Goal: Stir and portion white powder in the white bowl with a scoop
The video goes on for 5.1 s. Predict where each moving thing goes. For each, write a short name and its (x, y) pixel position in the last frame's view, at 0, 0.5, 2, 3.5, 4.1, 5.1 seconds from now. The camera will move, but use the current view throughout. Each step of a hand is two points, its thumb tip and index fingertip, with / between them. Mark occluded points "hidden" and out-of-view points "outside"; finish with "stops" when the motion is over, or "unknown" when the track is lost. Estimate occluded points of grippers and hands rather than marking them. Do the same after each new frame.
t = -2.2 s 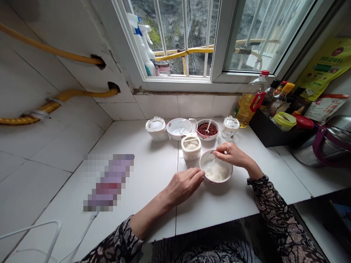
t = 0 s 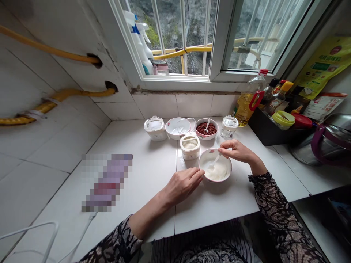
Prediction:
white plastic scoop: (215, 162) (210, 148) (195, 140) (216, 159) (209, 144) (211, 160)
left hand: (201, 177)/(204, 174) (201, 177)/(203, 174) (200, 174)/(202, 175) (202, 179)/(197, 166) stops
right hand: (217, 150)/(228, 157) (218, 137)/(222, 148) (200, 138)/(205, 144) (220, 146)/(228, 155) (217, 136)/(220, 146) (216, 150)/(222, 158)

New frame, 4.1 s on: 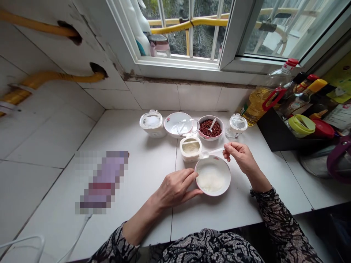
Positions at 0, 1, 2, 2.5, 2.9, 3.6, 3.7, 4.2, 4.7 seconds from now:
white plastic scoop: (212, 152) (214, 169) (207, 145) (213, 153) (216, 167) (217, 164) (217, 164) (210, 146) (210, 146)
left hand: (202, 190)/(198, 175) (202, 190)/(198, 175) (202, 192)/(199, 184) (203, 192)/(199, 183) (205, 189)/(201, 179) (204, 190)/(204, 182) stops
right hand: (223, 145)/(224, 155) (220, 159)/(225, 168) (222, 144)/(221, 153) (230, 150)/(228, 157) (223, 157)/(227, 165) (226, 151)/(232, 162) (225, 150)/(234, 162) (224, 143)/(222, 152) (226, 147)/(224, 154)

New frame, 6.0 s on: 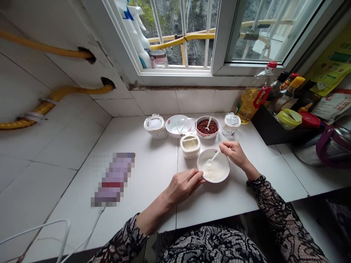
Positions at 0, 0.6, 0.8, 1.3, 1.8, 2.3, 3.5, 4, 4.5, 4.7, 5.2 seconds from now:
white plastic scoop: (213, 159) (213, 157) (212, 156) (207, 142) (202, 139) (206, 161) (205, 139) (209, 141) (214, 159) (213, 159) (213, 155)
right hand: (218, 144)/(225, 154) (219, 142)/(225, 154) (219, 141)/(225, 153) (218, 134)/(220, 146) (214, 138)/(214, 145) (208, 150)/(214, 158) (216, 133)/(214, 142) (221, 136)/(221, 145) (216, 149)/(223, 158) (217, 147)/(225, 156) (217, 142)/(224, 152)

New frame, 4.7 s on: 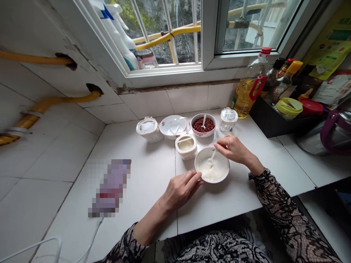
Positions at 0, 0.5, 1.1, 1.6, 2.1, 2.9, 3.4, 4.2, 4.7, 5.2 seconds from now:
white plastic scoop: (212, 158) (211, 153) (195, 144) (209, 151) (208, 158) (208, 154) (201, 134) (208, 152) (208, 155) (207, 156)
right hand: (215, 144)/(223, 153) (214, 139)/(223, 149) (203, 142)/(205, 147) (215, 143)/(218, 149) (213, 146)/(217, 153) (214, 140)/(223, 150) (214, 128)/(214, 138) (212, 144)/(216, 151) (214, 142)/(217, 152) (214, 142)/(218, 153)

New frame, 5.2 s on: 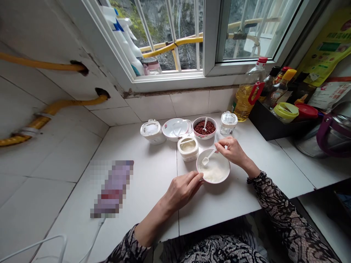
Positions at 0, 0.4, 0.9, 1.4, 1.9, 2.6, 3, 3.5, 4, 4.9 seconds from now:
white plastic scoop: (208, 157) (207, 160) (208, 156) (200, 141) (209, 155) (206, 158) (207, 159) (206, 145) (203, 139) (209, 157)
right hand: (215, 143)/(219, 155) (210, 149)/(215, 157) (214, 141)/(220, 152) (207, 138)/(208, 145) (215, 144)/(219, 152) (212, 147)/(217, 155) (213, 147)/(217, 156) (215, 136)/(218, 147) (216, 137)/(216, 145) (215, 145)/(222, 155)

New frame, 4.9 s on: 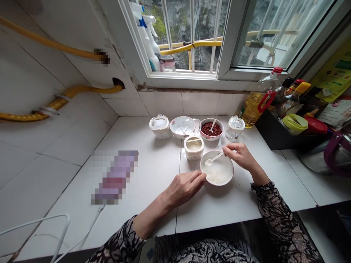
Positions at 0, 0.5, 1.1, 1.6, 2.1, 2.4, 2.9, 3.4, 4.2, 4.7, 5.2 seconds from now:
white plastic scoop: (213, 159) (213, 143) (215, 143) (216, 164) (215, 159) (215, 160) (214, 149) (205, 145) (210, 164) (213, 158) (211, 144)
right hand: (222, 148)/(227, 158) (225, 136)/(226, 148) (229, 138)/(230, 149) (219, 155)/(230, 163) (223, 148)/(230, 158) (221, 149)/(231, 158) (224, 139)/(228, 152) (214, 144)/(215, 151) (214, 155)/(221, 163) (221, 145)/(226, 157) (223, 137)/(224, 149)

